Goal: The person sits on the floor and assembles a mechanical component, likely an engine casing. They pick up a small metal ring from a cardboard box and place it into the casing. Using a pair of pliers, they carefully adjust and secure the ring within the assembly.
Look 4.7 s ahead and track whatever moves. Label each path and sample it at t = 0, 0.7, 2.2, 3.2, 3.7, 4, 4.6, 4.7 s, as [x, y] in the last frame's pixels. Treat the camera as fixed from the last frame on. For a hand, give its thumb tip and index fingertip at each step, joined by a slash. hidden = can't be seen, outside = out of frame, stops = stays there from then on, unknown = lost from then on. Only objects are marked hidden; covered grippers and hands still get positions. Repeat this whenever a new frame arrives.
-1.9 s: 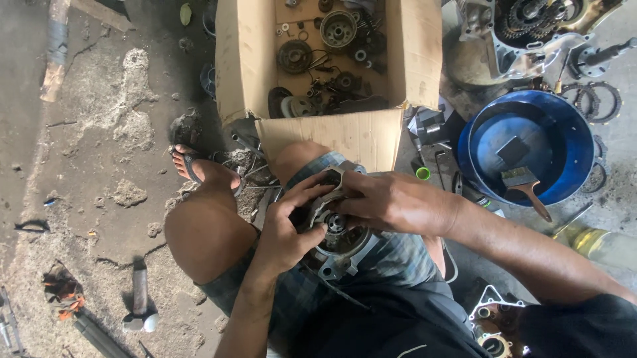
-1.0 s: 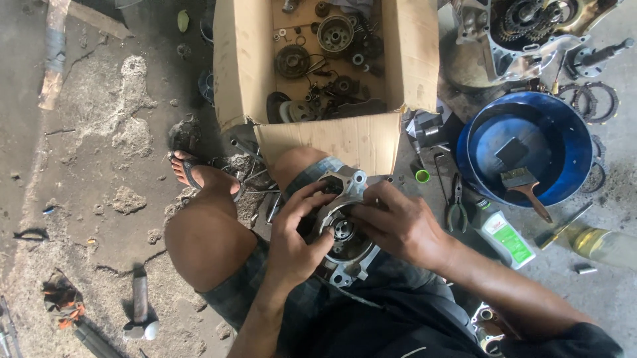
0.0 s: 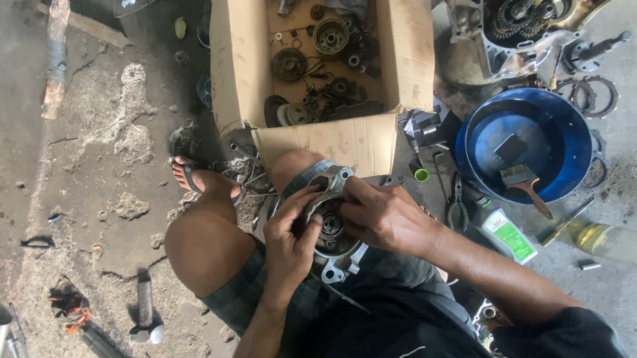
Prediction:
silver engine casing with bearing: [332, 228] [327, 225] [343, 222] [341, 220] [343, 223] [351, 222] [341, 224] [333, 222]
curved metal half ring: hidden hidden hidden hidden hidden hidden [364, 189] [341, 173]
left hand: [321, 216]/[325, 195] [315, 218]/[320, 192] [333, 224]/[327, 196] [327, 217]/[328, 193] [323, 208]/[330, 197] [320, 202]/[339, 198] [303, 205]/[325, 199] [312, 206]/[312, 199]
right hand: [338, 222]/[344, 211] [338, 216]/[335, 209] [349, 232]/[356, 212] [347, 231]/[355, 209] [348, 233]/[353, 210] [352, 246]/[358, 208] [348, 206]/[371, 167] [343, 194]/[361, 154]

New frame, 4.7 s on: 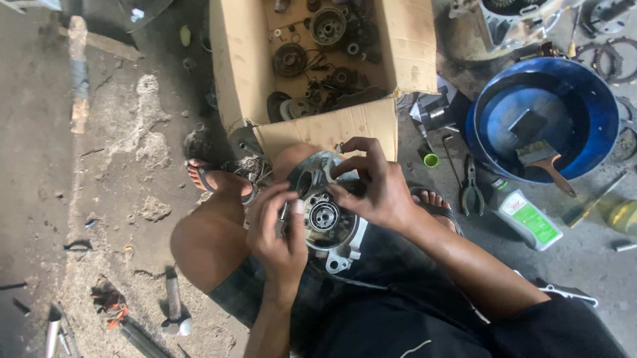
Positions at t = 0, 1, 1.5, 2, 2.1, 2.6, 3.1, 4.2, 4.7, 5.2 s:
silver engine casing with bearing: [324, 216] [321, 214] [320, 211] [321, 212] [320, 212] [317, 215] [314, 215] [312, 212] [320, 221] [336, 222]
curved metal half ring: [330, 167] [328, 144] [328, 141] [334, 140] [334, 140] [332, 141] [329, 143] [328, 139] [363, 151] hidden
left hand: [295, 201]/[297, 194] [303, 209]/[294, 204] [305, 197]/[305, 194] [304, 208]/[311, 200] [300, 209]/[305, 200] [290, 225]/[286, 230] [286, 226]/[295, 237] [299, 213]/[290, 220] [307, 231]/[294, 192] [319, 219]/[312, 200]
right hand: [334, 188]/[350, 147] [332, 166]/[360, 131] [331, 165]/[352, 132] [333, 161]/[357, 131] [334, 161]/[359, 133] [334, 159]/[362, 129] [329, 163]/[358, 132] [324, 165]/[352, 133] [361, 178]/[370, 144] [309, 215]/[301, 196]

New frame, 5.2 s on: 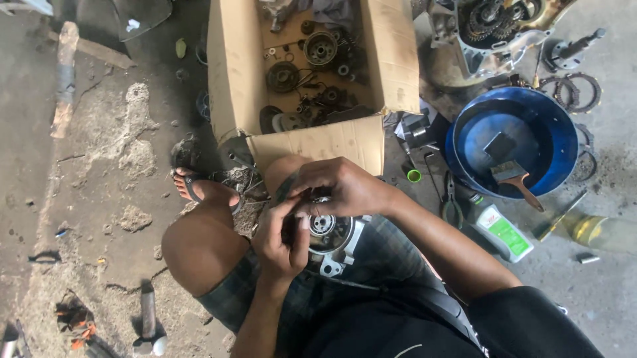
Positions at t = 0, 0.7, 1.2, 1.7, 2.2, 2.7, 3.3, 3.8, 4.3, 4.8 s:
silver engine casing with bearing: [323, 222] [314, 222] [326, 222] [328, 222] [330, 222] [330, 221] [327, 221] [333, 223] [334, 224] [308, 217]
green-handled pliers: [451, 202] [449, 194] [470, 200] [367, 234] [353, 235] [336, 234] [344, 244] [354, 249] [363, 249] [398, 245]
left hand: [307, 218]/[301, 200] [270, 225]/[268, 215] [293, 217]/[298, 215] [303, 214]/[306, 214] [302, 219]/[307, 217] [305, 219]/[311, 216] [300, 218]/[306, 215] [304, 222]/[311, 220] [303, 224]/[312, 224] [279, 199]/[281, 196]
right hand: [298, 212]/[291, 194] [448, 212]/[455, 211] [455, 218]/[454, 220] [402, 260]/[409, 266] [384, 259]/[409, 274] [358, 259]/[386, 280] [360, 268]/[375, 293] [372, 279]/[389, 290] [380, 270]/[399, 290] [423, 267]/[430, 257]

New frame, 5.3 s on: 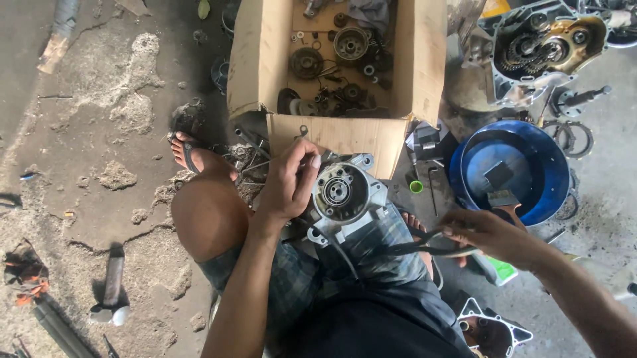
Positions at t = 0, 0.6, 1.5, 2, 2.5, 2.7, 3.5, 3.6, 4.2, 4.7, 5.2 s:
curved metal half ring: [303, 136] [299, 135] [293, 136] [295, 139] [290, 139] [294, 141] [284, 138] [286, 138] [290, 139] [287, 142] [283, 143]
green-handled pliers: [416, 245] [408, 232] [330, 154] [333, 161] [334, 162] [336, 154] [352, 163] [349, 146] [333, 157] [327, 166] [345, 156]
left hand: [318, 160]/[319, 161] [314, 157]/[318, 160] [312, 155]/[318, 159] [315, 157]/[317, 162] [310, 152]/[314, 157] [316, 157]/[318, 159] [304, 154]/[309, 156] [306, 153]/[311, 157] [310, 157]/[315, 159] [310, 163]/[313, 161] [304, 153]/[307, 156]
right hand: [448, 231]/[438, 232] [392, 236]/[386, 237] [362, 138]/[373, 113] [343, 172]/[345, 144] [334, 170]/[330, 152] [331, 159]/[335, 143] [384, 143]/[383, 117] [380, 127]/[373, 92] [352, 168]/[339, 122] [313, 179]/[301, 156] [333, 154]/[340, 141]

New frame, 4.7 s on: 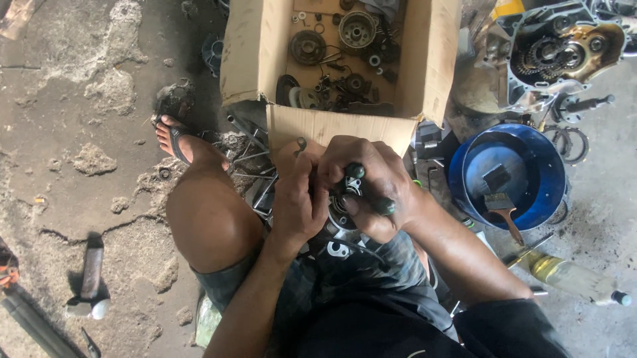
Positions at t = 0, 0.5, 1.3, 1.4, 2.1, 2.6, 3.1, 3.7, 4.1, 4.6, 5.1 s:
silver engine casing with bearing: [347, 207] [347, 203] [343, 202] [343, 203] [336, 200] [338, 199] [339, 199] [337, 197] [338, 199] [342, 203] [344, 207]
green-handled pliers: [358, 191] [379, 182] [371, 188] [370, 188] [346, 162] [343, 160] [350, 167] [359, 166] [357, 174] [417, 193] [444, 216]
left hand: [324, 174]/[327, 171] [319, 164]/[322, 167] [324, 167]/[333, 151] [322, 162]/[332, 151] [316, 163]/[324, 161] [315, 160]/[324, 157] [319, 162]/[325, 161] [311, 158]/[316, 160] [311, 156]/[315, 163] [317, 173]/[319, 170] [316, 174]/[321, 174]
right hand: [343, 206]/[327, 176] [369, 181]/[371, 162] [374, 214]/[317, 172] [372, 210]/[323, 175] [371, 163]/[321, 123] [366, 145]/[323, 104] [352, 177]/[336, 138] [357, 169]/[355, 145] [365, 172]/[366, 149] [480, 182]/[473, 155] [436, 198]/[431, 183]

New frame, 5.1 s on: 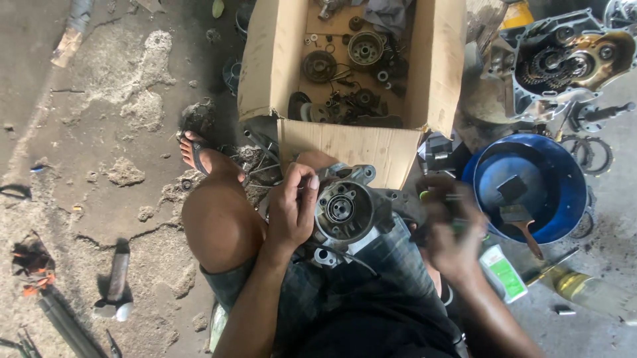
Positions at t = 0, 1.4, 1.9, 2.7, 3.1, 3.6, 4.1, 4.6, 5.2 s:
green-handled pliers: [438, 219] [370, 190] [362, 188] [359, 185] [363, 187] [363, 183] [367, 188] [357, 184] [348, 181]
right hand: [430, 201]/[425, 186] [404, 170]/[432, 152] [387, 168]/[377, 148] [375, 170]/[357, 142] [389, 168]/[393, 124] [370, 172]/[367, 140] [381, 176]/[397, 121] [370, 164]/[372, 129] [340, 187]/[322, 170]

